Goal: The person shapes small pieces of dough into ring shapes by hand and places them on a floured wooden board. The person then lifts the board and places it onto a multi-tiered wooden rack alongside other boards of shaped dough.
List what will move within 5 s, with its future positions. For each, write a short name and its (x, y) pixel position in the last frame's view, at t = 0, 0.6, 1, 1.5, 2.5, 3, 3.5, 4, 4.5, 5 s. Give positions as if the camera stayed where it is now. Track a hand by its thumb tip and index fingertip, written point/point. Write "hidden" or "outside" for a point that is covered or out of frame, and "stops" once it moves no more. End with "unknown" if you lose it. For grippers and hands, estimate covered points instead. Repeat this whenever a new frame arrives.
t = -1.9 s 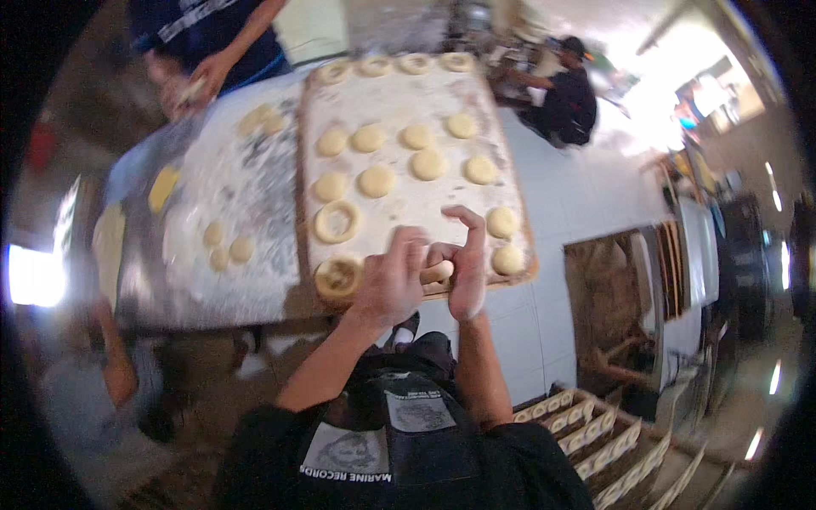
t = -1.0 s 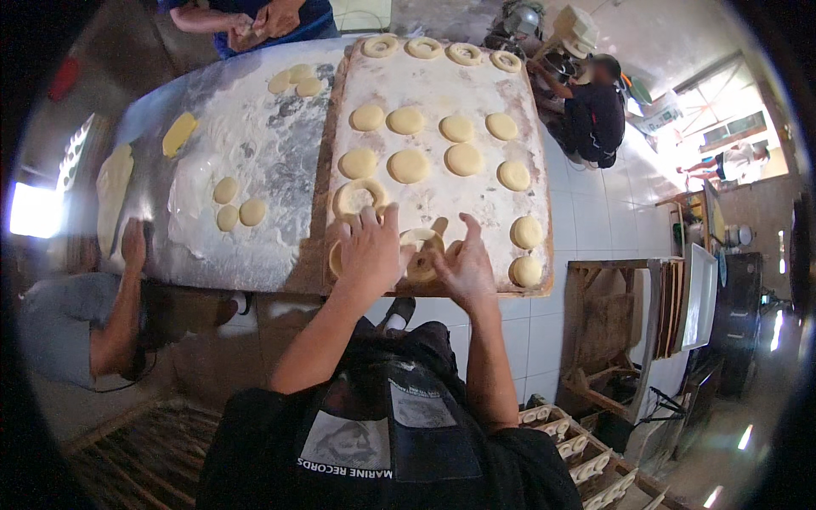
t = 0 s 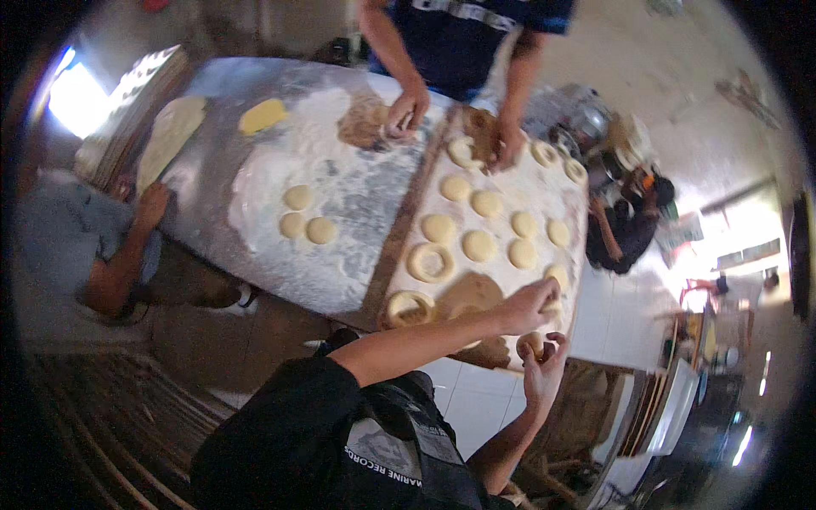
small dough piece: (532, 346) (355, 159) (329, 142) (313, 165) (451, 266) (529, 338) (522, 336) (506, 341) stops
small dough piece: (549, 306) (305, 233) stops
left hand: (552, 317)/(557, 291) (321, 175)/(318, 157) (324, 151)/(324, 150) (314, 157)/(306, 140) (442, 239)/(445, 242) (519, 304)/(522, 296) (525, 283)/(519, 292) (499, 336)/(511, 294) (320, 251)/(303, 228) (304, 256)/(299, 260)
right hand: (526, 347)/(548, 332) (355, 159)/(369, 148) (333, 150)/(347, 129) (326, 169)/(332, 147) (480, 273)/(474, 239) (580, 338)/(560, 296) (569, 311)/(548, 296) (513, 340)/(549, 318) (471, 271)/(480, 259) (318, 234)/(326, 221)

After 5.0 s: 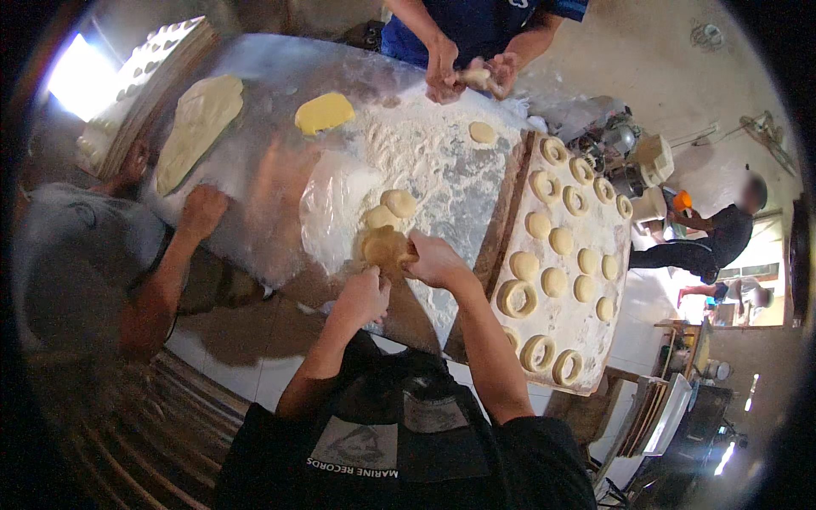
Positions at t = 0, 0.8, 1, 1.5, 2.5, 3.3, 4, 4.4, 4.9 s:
small dough piece: (395, 252) (421, 255) (428, 259) (493, 271) (619, 376) (590, 367) stops
left hand: (391, 281)/(381, 282) (404, 245)/(409, 222) (397, 241)/(410, 228) (467, 247)/(473, 248) (620, 358)/(615, 346) (590, 363)/(600, 331) (516, 346)/(528, 306) (519, 349)/(530, 307) (557, 286)/(554, 273)
right hand: (407, 259)/(412, 243) (450, 255)/(444, 228) (446, 244)/(443, 230) (523, 286)/(507, 245) (638, 364)/(632, 345) (588, 369)/(608, 358) (530, 378)/(538, 359) (530, 377)/(536, 361) (577, 274)/(584, 273)

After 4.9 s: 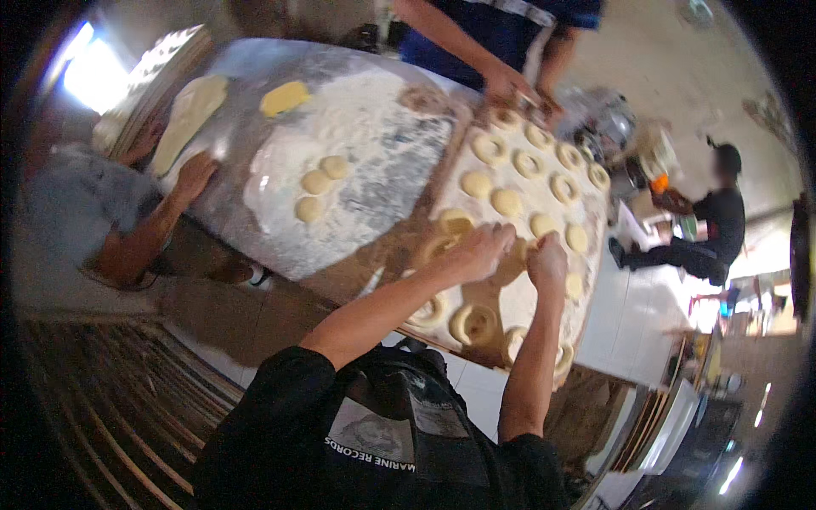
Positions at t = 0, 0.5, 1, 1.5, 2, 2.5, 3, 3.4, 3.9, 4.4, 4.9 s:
small dough piece: (534, 251) (362, 137) (332, 127) (311, 148) (356, 195) (461, 253) (519, 284) (495, 275) stops
small dough piece: (500, 238) (336, 226) (335, 224) (335, 224) (335, 224) (335, 224) (335, 224) (335, 224) (335, 224) (330, 226) (316, 208)
left hand: (502, 250)/(498, 236) (345, 231)/(353, 222) (326, 136)/(327, 132) (309, 146)/(308, 124) (338, 176)/(352, 175) (470, 222)/(472, 229) (528, 256)/(524, 253) (499, 252)/(489, 213) (384, 241)/(379, 214) (323, 227)/(325, 233) (306, 216)/(307, 196)
right hand: (531, 241)/(542, 240) (367, 137)/(376, 126) (336, 137)/(351, 119) (319, 157)/(334, 126) (371, 166)/(380, 152) (485, 235)/(495, 215) (541, 262)/(537, 238) (510, 268)/(540, 251) (401, 232)/(407, 223) (329, 229)/(340, 207) (320, 198)/(341, 173)

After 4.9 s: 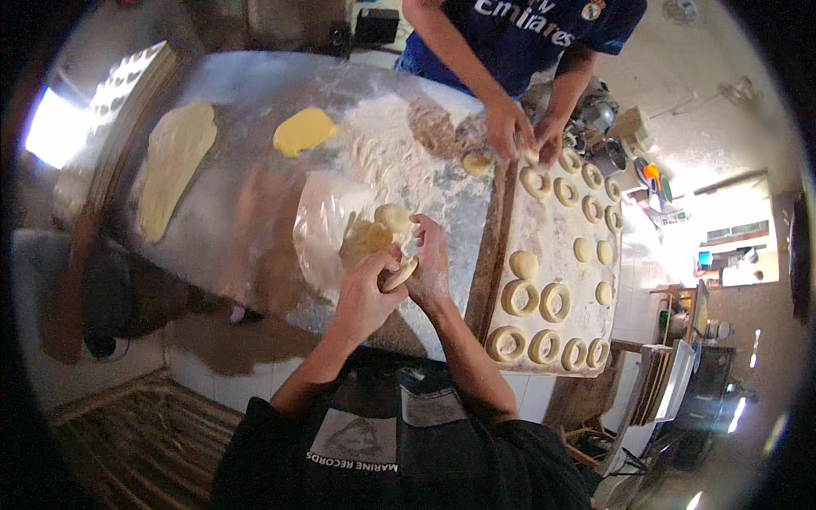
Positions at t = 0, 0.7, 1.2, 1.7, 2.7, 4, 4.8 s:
small dough piece: (400, 273) (456, 286) (558, 316) (603, 328) (582, 311) stops
small dough piece: (380, 270) (380, 270) (380, 270) (380, 270) (380, 270) (408, 259) (558, 304)
left hand: (393, 284)/(390, 263) (446, 262)/(445, 259) (569, 293)/(567, 290) (611, 310)/(606, 301) (570, 309)/(578, 276) (401, 247)/(393, 229) (520, 262)/(526, 265)
right hand: (397, 258)/(417, 229) (484, 262)/(478, 239) (580, 297)/(573, 276) (631, 317)/(621, 297) (592, 299)/(616, 280) (417, 274)/(418, 238) (606, 295)/(580, 260)

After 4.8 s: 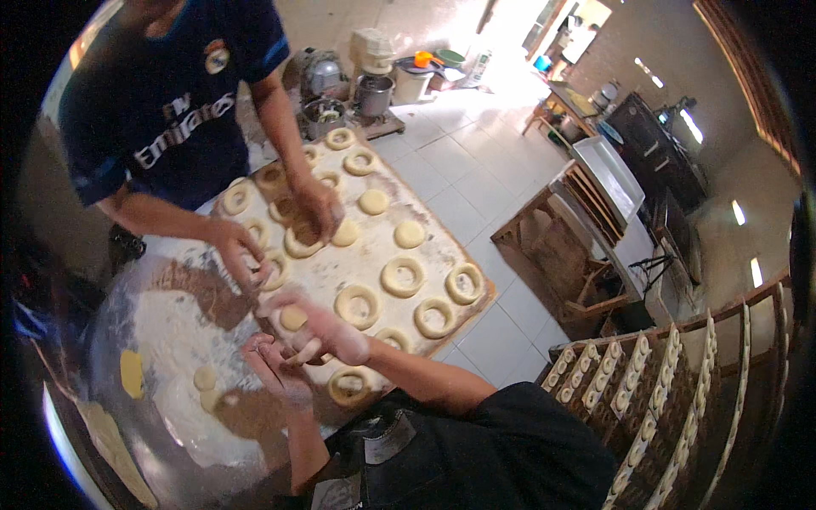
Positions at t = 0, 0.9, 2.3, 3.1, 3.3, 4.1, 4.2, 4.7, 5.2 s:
small dough piece: (303, 351) (430, 248) (371, 239) stops
small dough piece: (409, 233) (409, 233) (406, 236) (200, 335) (190, 350) (175, 405) (183, 403) (227, 376) (377, 278)
small dough piece: (293, 316) (293, 316) (295, 314) (228, 403) (240, 406) stops
left hand: (252, 349)/(266, 341) (417, 236)/(408, 234) (298, 314)/(276, 307) (225, 389)/(214, 384) (197, 374)/(192, 372) (179, 401)/(166, 390) (175, 407)/(170, 395) (211, 359)/(219, 347) (358, 255)/(363, 247)
right hand: (305, 316)/(276, 301) (429, 237)/(416, 206) (410, 240)/(411, 225) (204, 332)/(197, 317) (196, 347)/(190, 331) (176, 387)/(163, 367) (176, 374)/(173, 365) (217, 354)/(211, 334) (391, 250)/(376, 226)

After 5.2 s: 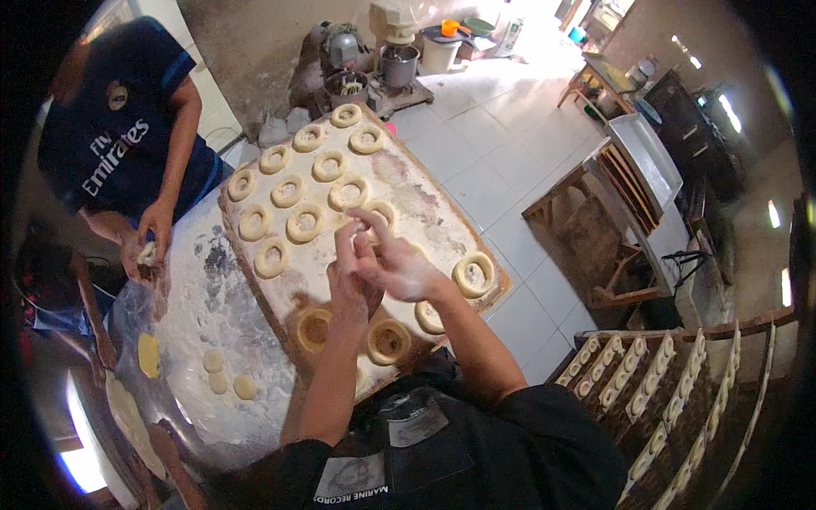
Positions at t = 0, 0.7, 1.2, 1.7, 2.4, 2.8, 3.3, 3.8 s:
small dough piece: (370, 270) (453, 235) (450, 232) stops
small dough piece: (245, 386) (245, 386) (245, 386) (245, 386) (229, 394) (219, 392) (229, 398) (291, 338)
left hand: (353, 242)/(361, 233) (445, 186)/(420, 179) (436, 234)/(413, 192) (254, 412)/(243, 408) (230, 403)/(222, 398) (219, 396)/(199, 385) (202, 391)/(213, 382) (261, 328)/(263, 320)
right hand: (382, 241)/(370, 212) (459, 190)/(470, 177) (450, 230)/(467, 188) (272, 379)/(274, 363) (229, 393)/(216, 369) (221, 401)/(203, 378) (208, 383)/(200, 359) (268, 320)/(264, 293)

